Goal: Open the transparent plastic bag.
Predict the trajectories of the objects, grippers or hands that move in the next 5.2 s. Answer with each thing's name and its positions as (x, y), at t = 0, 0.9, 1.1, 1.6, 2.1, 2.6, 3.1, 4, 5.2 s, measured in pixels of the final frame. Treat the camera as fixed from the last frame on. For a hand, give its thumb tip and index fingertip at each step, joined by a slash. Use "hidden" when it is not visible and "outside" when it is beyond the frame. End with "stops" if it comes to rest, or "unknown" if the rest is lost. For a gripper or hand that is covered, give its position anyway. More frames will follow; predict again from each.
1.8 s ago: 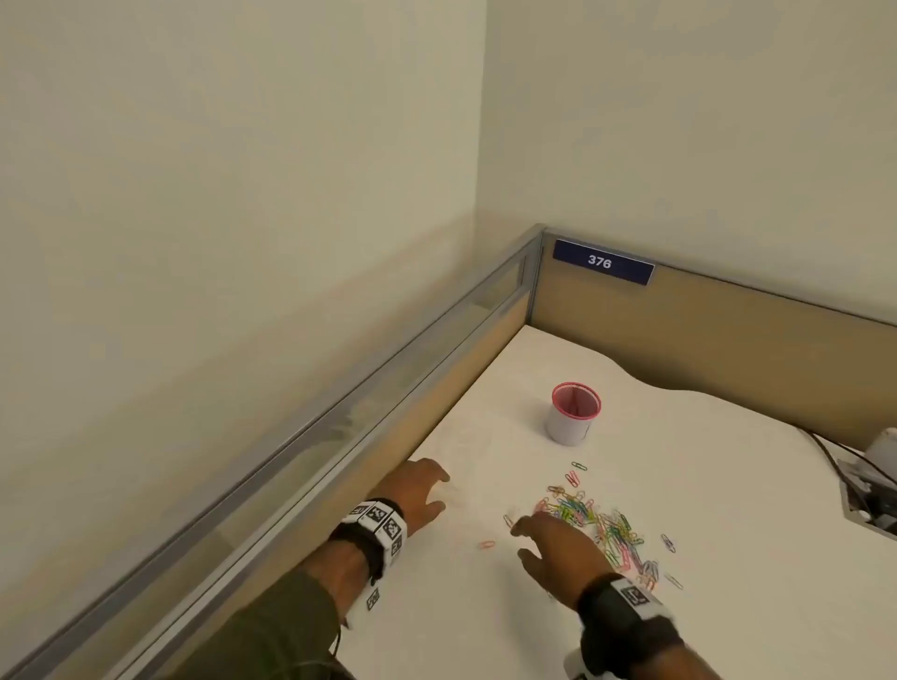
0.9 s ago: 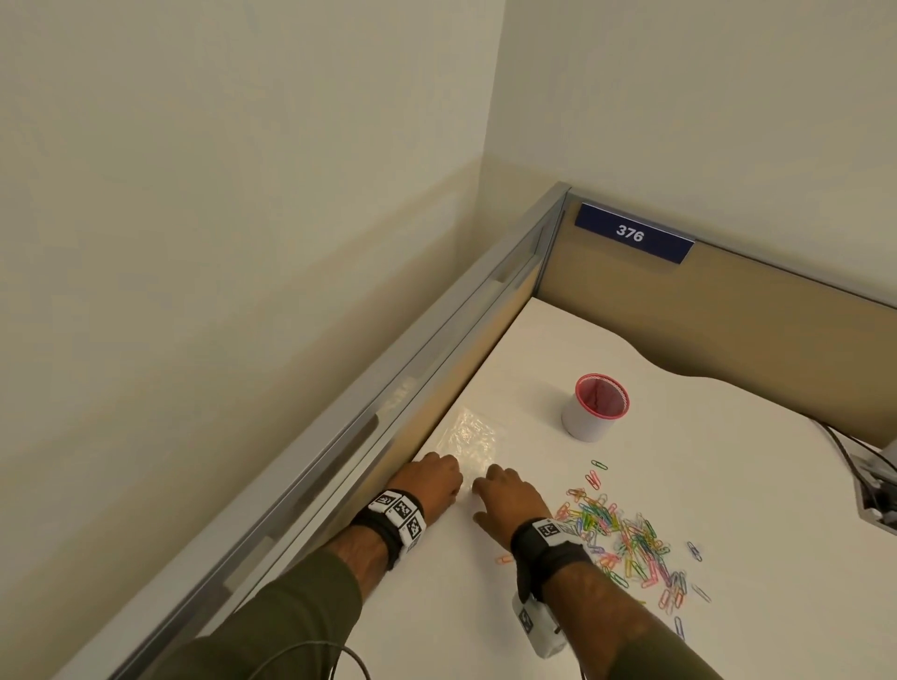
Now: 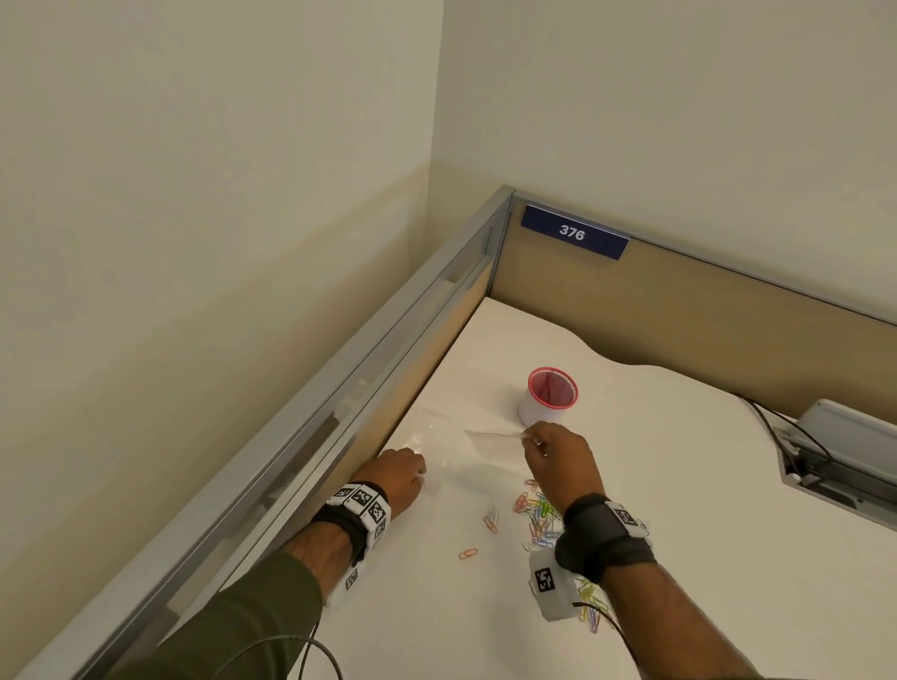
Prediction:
transparent plastic bag: (496, 447) (525, 515) (509, 484) (492, 451) (494, 456) (498, 456) (508, 452) (514, 441) (509, 460)
left hand: (418, 471)/(423, 467) (503, 490)/(518, 503) (505, 491)/(514, 500) (496, 459)/(499, 464) (499, 460)/(498, 463) (493, 458)/(493, 462) (506, 465)/(508, 469) (517, 472)/(515, 477) (510, 482)/(496, 440)
right hand: (530, 440)/(524, 438) (540, 519)/(527, 505) (526, 511)/(521, 485) (507, 468)/(498, 466) (517, 464)/(509, 471) (498, 483)/(506, 479) (516, 470)/(516, 473) (525, 477)/(525, 471) (518, 474)/(522, 451)

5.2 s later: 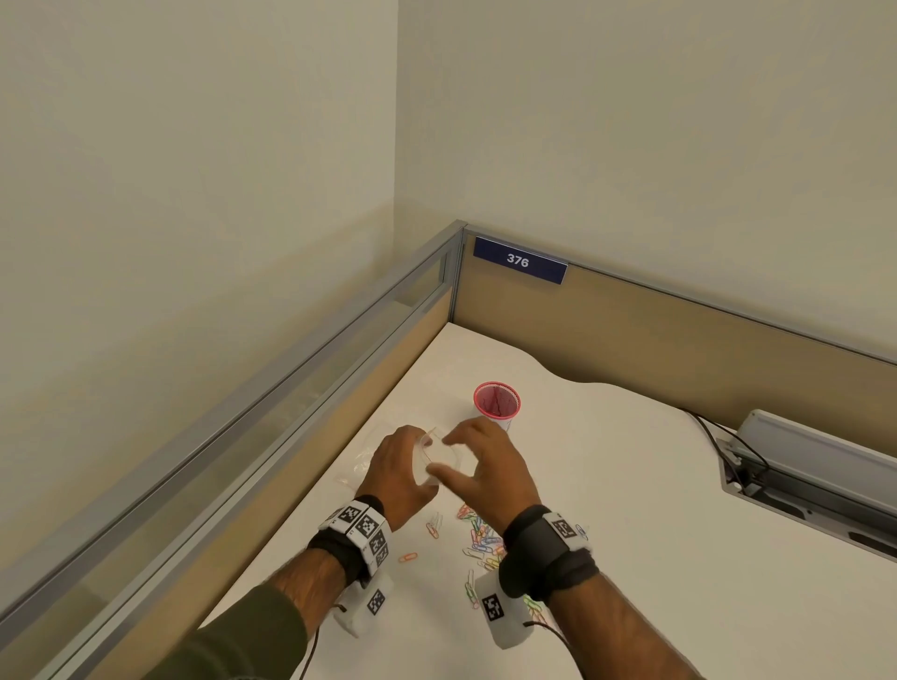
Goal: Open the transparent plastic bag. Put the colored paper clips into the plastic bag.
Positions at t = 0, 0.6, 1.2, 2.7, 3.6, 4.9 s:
transparent plastic bag: (435, 457) (429, 467) (423, 468) (409, 466) (421, 462) (437, 460)
pile of colored paper clips: (484, 540) (484, 540) (484, 540) (484, 540) (515, 528) (499, 537)
left hand: (440, 481)/(428, 441) (450, 497)/(439, 455) (446, 497)/(438, 436) (421, 477)/(429, 446) (437, 469)/(435, 452) (451, 470)/(447, 452)
right hand: (432, 464)/(441, 445) (428, 491)/(426, 492) (438, 503)/(407, 479) (600, 535)/(600, 525) (517, 533)/(518, 522) (527, 491)/(524, 495)

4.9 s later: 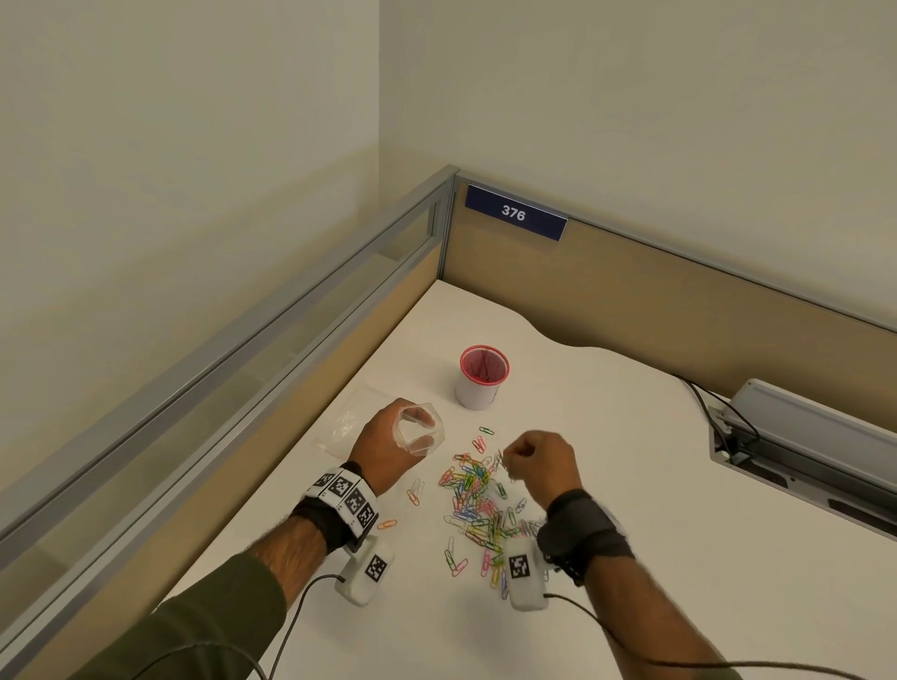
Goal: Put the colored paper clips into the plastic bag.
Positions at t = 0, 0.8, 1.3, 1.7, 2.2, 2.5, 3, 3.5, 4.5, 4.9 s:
transparent plastic bag: (418, 430) (431, 433) (396, 427) (400, 421) (397, 423) (402, 420) (407, 422) (424, 428) (397, 428) (402, 434)
pile of colored paper clips: (481, 510) (481, 510) (481, 510) (481, 510) (474, 509) (471, 506) (471, 514) (471, 514) (471, 514) (480, 541)
pinch of colored paper clips: hidden hidden hidden hidden hidden hidden (497, 465) (432, 394) hidden hidden
left hand: (432, 441)/(428, 422) (446, 445)/(439, 424) (414, 439)/(406, 419) (421, 433)/(409, 412) (414, 431)/(407, 411) (419, 430)/(414, 404) (426, 432)/(419, 410) (445, 436)/(437, 411) (422, 438)/(407, 411) (421, 445)/(410, 417)
right hand: (512, 463)/(508, 467) (479, 385)/(470, 385) (535, 473)/(524, 443) (506, 453)/(490, 425) (468, 491)/(464, 461) (475, 485)/(472, 474) (505, 467)/(498, 471) (431, 398)/(425, 396) (553, 547)/(564, 537) (500, 507)/(512, 490)

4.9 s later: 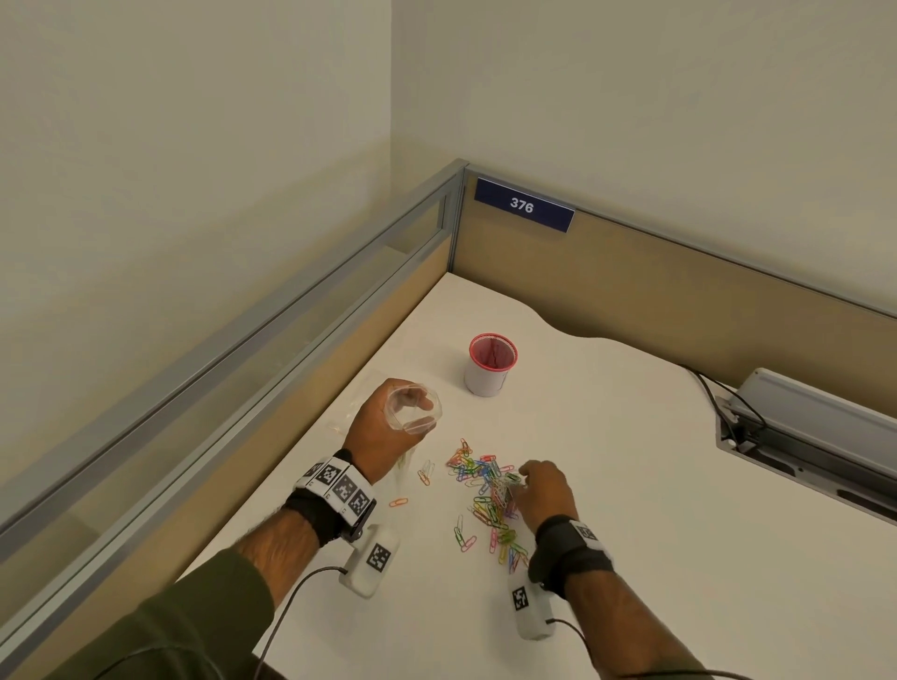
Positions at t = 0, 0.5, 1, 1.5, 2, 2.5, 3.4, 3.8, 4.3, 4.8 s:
transparent plastic bag: (413, 412) (415, 414) (424, 410) (439, 410) (432, 409) (406, 412) (362, 402) (370, 403) (401, 410) (408, 407)
pile of colored paper clips: (488, 499) (482, 495) (482, 483) (482, 483) (482, 483) (487, 496) (487, 490) (477, 475) (472, 484) (476, 484)
pinch of colored paper clips: hidden hidden (513, 446) (452, 380) hidden hidden hidden hidden hidden hidden
left hand: (432, 423)/(421, 397) (436, 425)/(423, 399) (443, 417)/(432, 395) (457, 419)/(448, 394) (450, 419)/(440, 395) (426, 419)/(414, 396) (382, 412)/(370, 388) (390, 413)/(380, 388) (421, 417)/(408, 396) (431, 413)/(418, 391)
right hand: (508, 487)/(519, 472) (502, 494)/(496, 485) (522, 452)/(516, 451) (462, 379)/(456, 374) (480, 383)/(465, 379) (519, 562)/(504, 566) (393, 527)/(366, 494) (462, 529)/(457, 492) (491, 498)/(505, 470) (494, 501)/(501, 497)

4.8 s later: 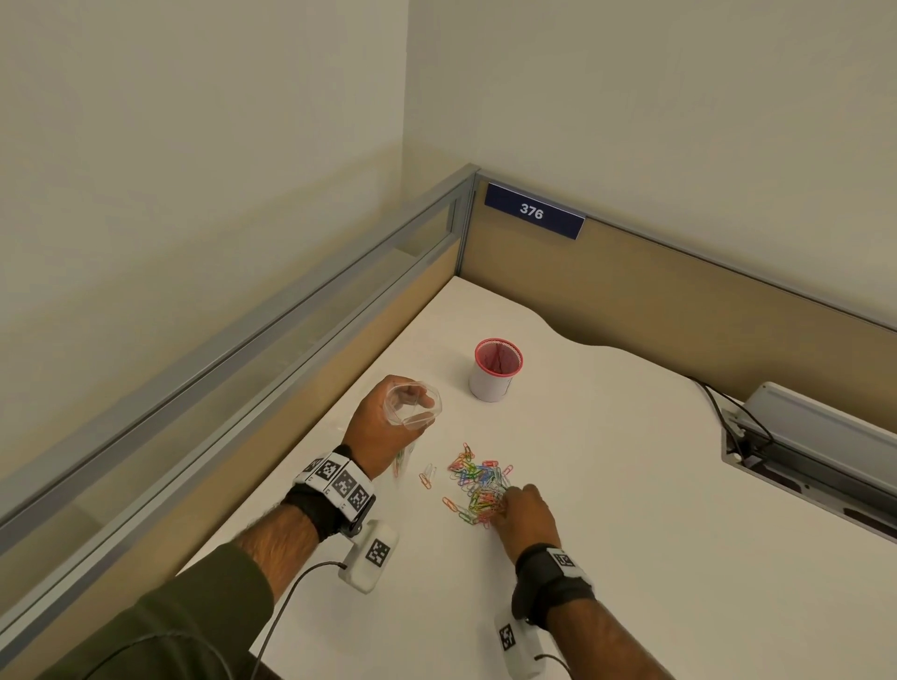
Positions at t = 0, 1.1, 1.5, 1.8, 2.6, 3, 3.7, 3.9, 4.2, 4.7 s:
transparent plastic bag: (412, 409) (422, 407) (439, 409) (436, 409) (423, 406) (426, 403) (427, 403) (426, 401) (430, 405) (437, 408)
pinch of colored paper clips: hidden (512, 457) (465, 381) (437, 389) hidden hidden hidden hidden hidden hidden
pinch of colored paper clips: hidden hidden hidden hidden hidden hidden hidden (504, 478) (512, 439) (449, 380)
left hand: (435, 416)/(423, 394) (442, 414)/(429, 393) (459, 419)/(450, 394) (460, 418)/(450, 394) (443, 413)/(432, 391) (444, 411)/(434, 389) (447, 410)/(435, 391) (445, 410)/(434, 389) (450, 413)/(439, 391) (458, 416)/(449, 394)
right hand: (495, 507)/(502, 503) (515, 469)/(510, 474) (465, 384)/(459, 385) (440, 383)/(436, 380) (494, 496)/(489, 482) (496, 505)/(502, 490) (490, 483)/(492, 474) (507, 477)/(506, 480) (515, 443)/(511, 441) (447, 382)/(443, 379)

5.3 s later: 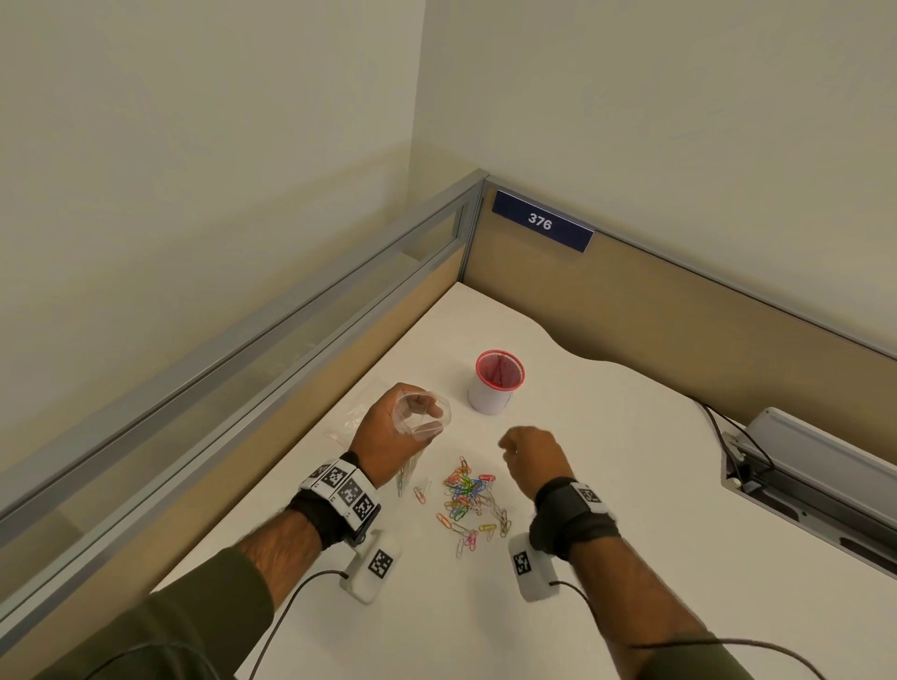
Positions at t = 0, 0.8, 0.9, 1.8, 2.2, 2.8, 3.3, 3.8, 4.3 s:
pile of colored paper clips: (469, 502) (469, 515) (465, 520) (471, 509) (471, 509) (471, 509) (474, 511) (463, 508) (461, 504)
pinch of colored paper clips: hidden hidden hidden (494, 443) (444, 400) hidden hidden hidden hidden
left hand: (437, 430)/(428, 406) (435, 417)/(422, 396) (440, 422)/(430, 400) (447, 422)/(435, 401) (459, 427)/(450, 404) (449, 427)/(439, 404) (446, 425)/(436, 401) (446, 425)/(437, 402) (440, 426)/(429, 404)
right hand: (510, 446)/(501, 439) (479, 508)/(474, 484) (468, 543)/(466, 495) (501, 452)/(496, 449) (448, 396)/(443, 392) (528, 460)/(518, 452) (516, 510)/(519, 487) (482, 525)/(483, 496) (460, 523)/(478, 506)

